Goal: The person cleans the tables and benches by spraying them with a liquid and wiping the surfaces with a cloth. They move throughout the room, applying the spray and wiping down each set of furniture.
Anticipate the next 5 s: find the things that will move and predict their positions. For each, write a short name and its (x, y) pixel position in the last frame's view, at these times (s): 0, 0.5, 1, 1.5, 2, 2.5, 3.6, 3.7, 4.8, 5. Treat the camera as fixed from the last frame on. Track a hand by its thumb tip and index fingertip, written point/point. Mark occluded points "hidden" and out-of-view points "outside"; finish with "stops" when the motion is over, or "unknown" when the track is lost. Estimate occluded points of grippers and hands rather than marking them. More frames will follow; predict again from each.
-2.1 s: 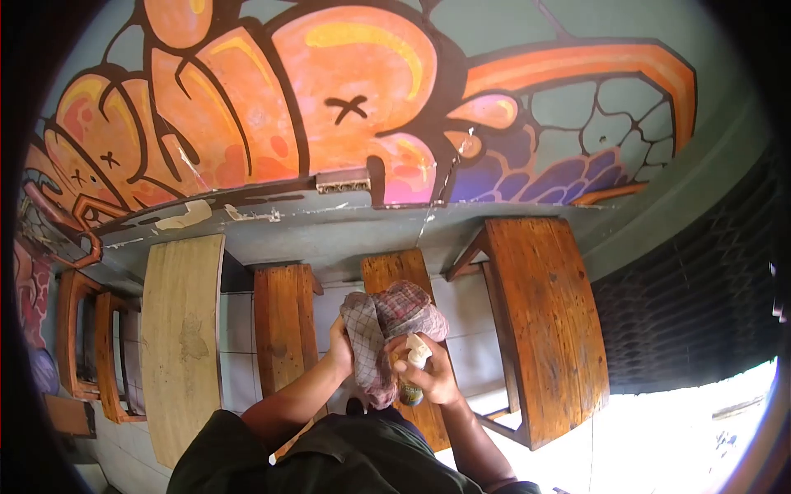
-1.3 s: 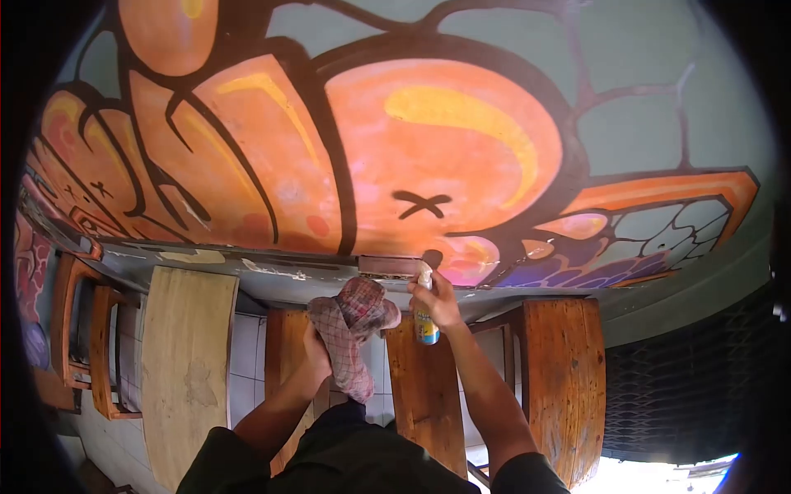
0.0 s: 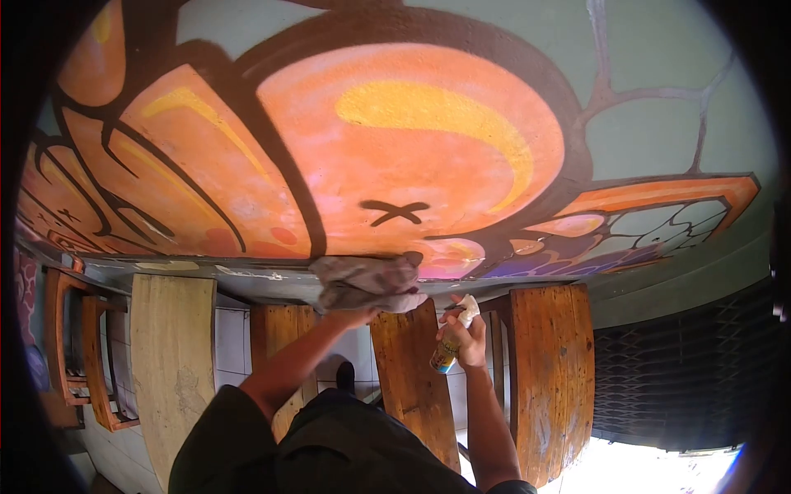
plaid cleaning cloth: (368, 283) (380, 286) (344, 301) (291, 310) (365, 281) (355, 288) (376, 301) (373, 303) (342, 455) (313, 490)
small spray bottle: (452, 337) (460, 352) (458, 362) (448, 368) (458, 379) (473, 390) (484, 391) (487, 394) (380, 453) (349, 474)
left hand: (378, 302)/(386, 286) (408, 296)/(412, 270) (334, 310)/(341, 293) (323, 309)/(321, 291) (388, 280)/(389, 264) (385, 300)/(392, 280) (328, 278)/(348, 261) (337, 279)/(359, 263) (325, 451)/(336, 433) (273, 482)/(288, 468)
right hand: (451, 318)/(453, 298) (459, 336)/(462, 315) (454, 349)/(458, 327) (443, 353)/(446, 332) (453, 365)/(459, 343) (472, 375)/(477, 355) (488, 374)/(493, 357) (491, 377)/(496, 360) (361, 461)/(354, 428) (331, 478)/(321, 455)

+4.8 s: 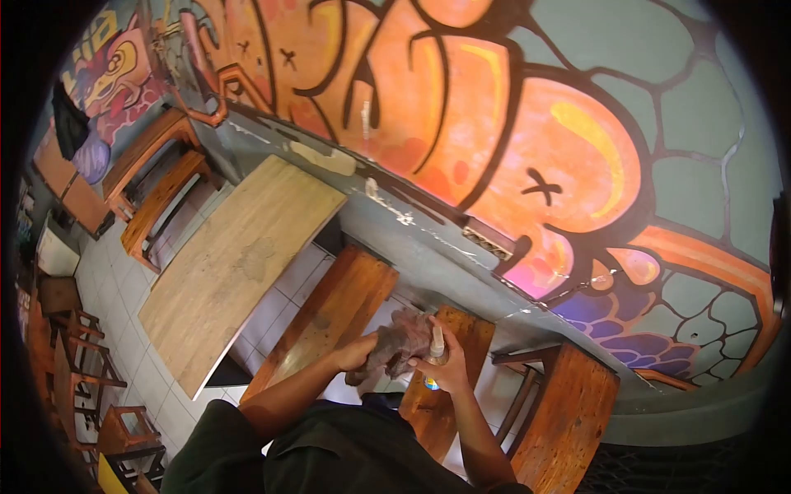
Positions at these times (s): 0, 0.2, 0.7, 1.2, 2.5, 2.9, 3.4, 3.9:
plaid cleaning cloth: (394, 348) (334, 369) (231, 377) (279, 429) (257, 422) (239, 432) (166, 450) (165, 435)
small spray bottle: (435, 357) (388, 368) (283, 396) (297, 425) (292, 387) (244, 388) (169, 402) (136, 394)
left hand: (381, 336)/(396, 334) (307, 335)/(329, 336) (200, 349)/(210, 360) (274, 408)/(264, 394) (258, 418)/(249, 413) (220, 418)/(223, 421) (155, 419)/(160, 419) (177, 435)/(204, 420)
right hand: (412, 356)/(431, 321) (367, 364)/(381, 333) (264, 387)/(270, 353) (276, 414)/(286, 380) (287, 401)/(272, 371) (247, 405)/(225, 372) (176, 420)/(160, 388) (138, 405)/(123, 372)

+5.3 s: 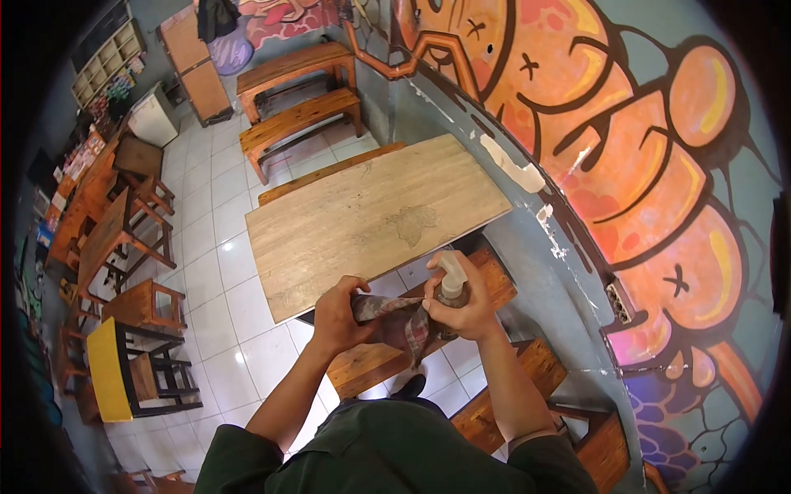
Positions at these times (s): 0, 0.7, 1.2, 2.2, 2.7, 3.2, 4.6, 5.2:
plaid cleaning cloth: (395, 321) (331, 342) (316, 335) (404, 322) (397, 311) (422, 325) (455, 284) (406, 323)
small spray bottle: (451, 287) (353, 273) (418, 356) (501, 311) (474, 318) (495, 317) (509, 305) (496, 313)
left hand: (378, 320)/(361, 284) (352, 328)/(360, 305) (340, 351)/(348, 324) (415, 346)/(422, 325) (404, 338)/(412, 321) (421, 341)/(429, 338) (455, 291)/(463, 279) (405, 335)/(409, 323)
right hand: (426, 301)/(432, 269) (332, 283)/(331, 245) (429, 331)/(431, 315) (507, 292)/(504, 291) (484, 304)/(481, 304) (501, 306)/(498, 306) (511, 299)/(508, 299) (496, 304)/(491, 305)

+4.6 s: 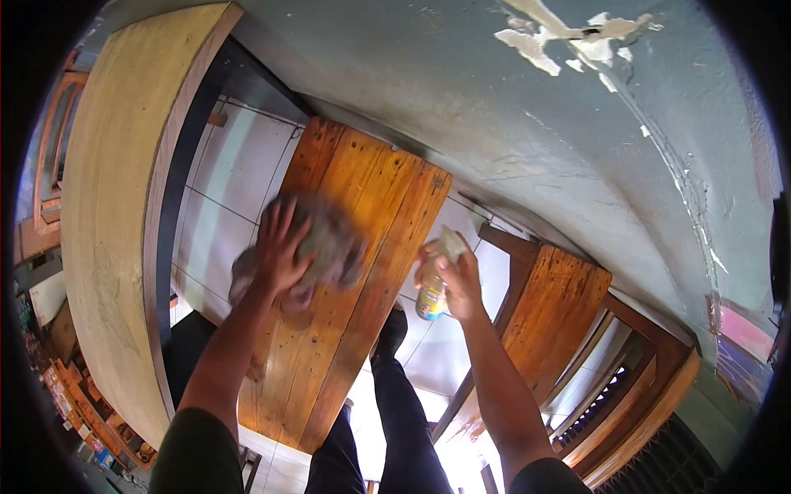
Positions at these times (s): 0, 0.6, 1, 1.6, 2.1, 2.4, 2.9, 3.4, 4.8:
plaid cleaning cloth: (304, 249) (290, 357) (311, 247) (302, 366) (368, 294) (267, 317) (269, 323) (295, 416) (287, 394)
small spray bottle: (436, 278) (409, 325) (410, 355) (365, 349) (396, 372) (362, 368) (351, 401) (359, 430) (345, 468)
left hand: (315, 259)/(313, 226) (299, 380)/(295, 349) (327, 262)/(313, 220) (315, 355)/(301, 330) (370, 313)/(361, 271) (282, 345)/(257, 313) (281, 320)/(254, 299) (315, 443)/(311, 419) (320, 401)/(292, 379)
right hand: (434, 259)/(429, 246) (393, 309)/(389, 291) (401, 342)/(398, 328) (356, 331)/(358, 311) (395, 353)/(396, 328) (351, 354)/(357, 323) (348, 388)/(350, 364) (361, 423)/(366, 397) (338, 455)/(342, 448)

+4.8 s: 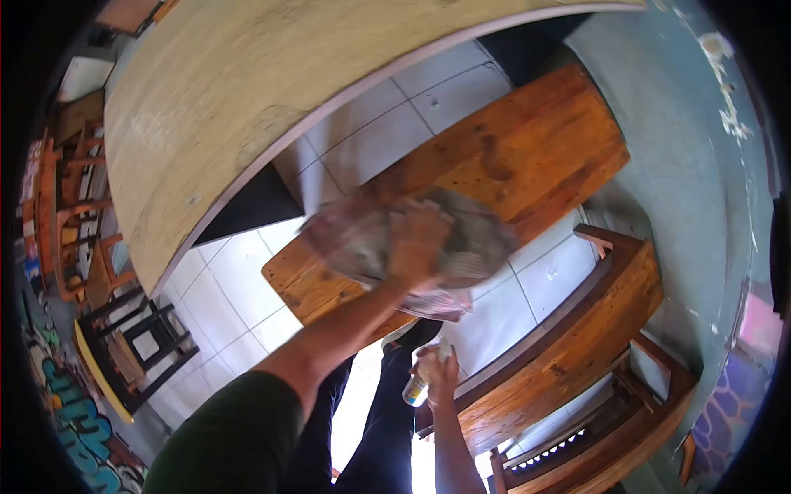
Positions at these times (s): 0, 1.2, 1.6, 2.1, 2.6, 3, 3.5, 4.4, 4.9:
plaid cleaning cloth: (408, 245) (316, 389) (160, 471) hidden (83, 442) hidden hidden hidden hidden
small spray bottle: (424, 377) (487, 493) outside hidden hidden hidden hidden hidden hidden
left hand: (444, 271)/(444, 223) (316, 408)/(317, 385) (147, 489)/(156, 444) unknown
right hand: (430, 351)/(432, 345) (477, 482)/(488, 447) outside unknown

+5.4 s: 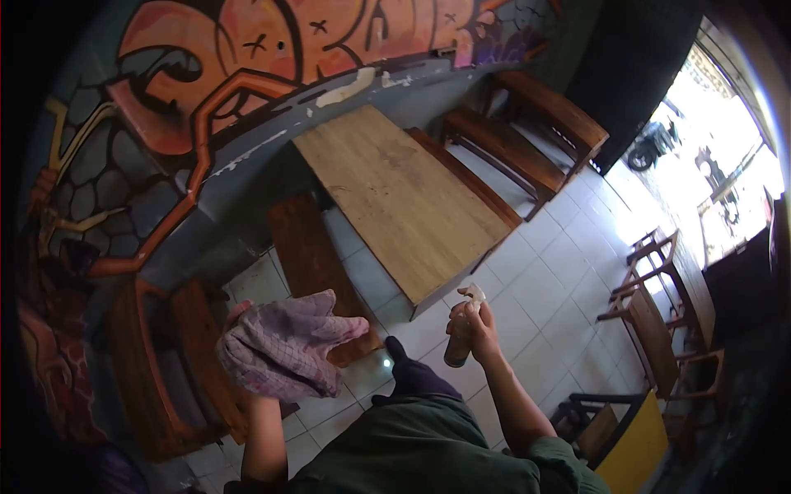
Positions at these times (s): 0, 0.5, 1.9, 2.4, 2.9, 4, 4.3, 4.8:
plaid cleaning cloth: (284, 345) (330, 274) (340, 191) (386, 192) (389, 189) (384, 218) (470, 238) (461, 206)
small spray bottle: (461, 331) (476, 278) (431, 198) (441, 229) (454, 254) (478, 252) (484, 290) (475, 253)
left hand: (246, 319)/(254, 297) (296, 258)/(306, 246) (348, 203)/(352, 197) (386, 212)/(400, 207) (399, 209)/(401, 198) (390, 226)/(399, 202) (468, 253)/(479, 241) (456, 207)/(466, 189)
right hand: (469, 302)/(461, 291) (477, 254)/(469, 246) (436, 182)/(433, 188) (445, 217)/(446, 218) (451, 241)/(453, 248) (482, 241)/(480, 244) (495, 279)/(490, 282) (488, 242)/(489, 246)

